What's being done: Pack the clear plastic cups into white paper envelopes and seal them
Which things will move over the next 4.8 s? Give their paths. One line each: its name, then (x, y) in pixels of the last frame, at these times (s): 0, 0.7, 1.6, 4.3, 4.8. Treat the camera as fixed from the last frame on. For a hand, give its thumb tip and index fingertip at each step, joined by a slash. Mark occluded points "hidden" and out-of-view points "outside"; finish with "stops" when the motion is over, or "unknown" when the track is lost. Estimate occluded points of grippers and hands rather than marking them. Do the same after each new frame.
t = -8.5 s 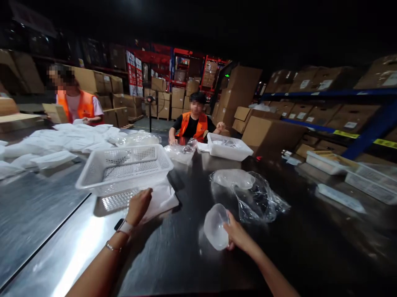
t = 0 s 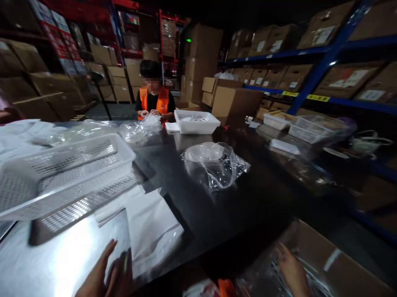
white paper envelope: (152, 231) (145, 230) (149, 248) hidden hidden
left hand: (114, 263)/(114, 238) (134, 258)/(144, 251) (131, 249)/(134, 267) unknown
right hand: (270, 228)/(265, 234) (181, 232)/(172, 239) (172, 227)/(173, 237) unknown

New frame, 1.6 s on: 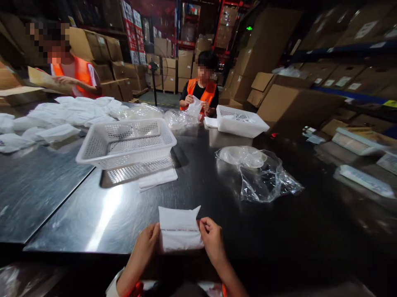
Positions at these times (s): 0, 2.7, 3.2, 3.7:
clear plastic cup: hidden hidden (271, 169) (226, 201)
white paper envelope: hidden hidden (163, 178) (183, 210)

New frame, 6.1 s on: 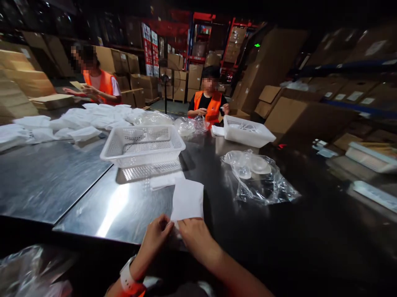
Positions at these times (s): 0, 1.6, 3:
white paper envelope: (187, 206) (191, 216) (192, 224)
left hand: (175, 221)/(169, 226) (159, 224)/(171, 215) (170, 246)/(179, 242)
right hand: (179, 229)/(176, 226) (276, 261)/(278, 258) (210, 244)/(204, 241)

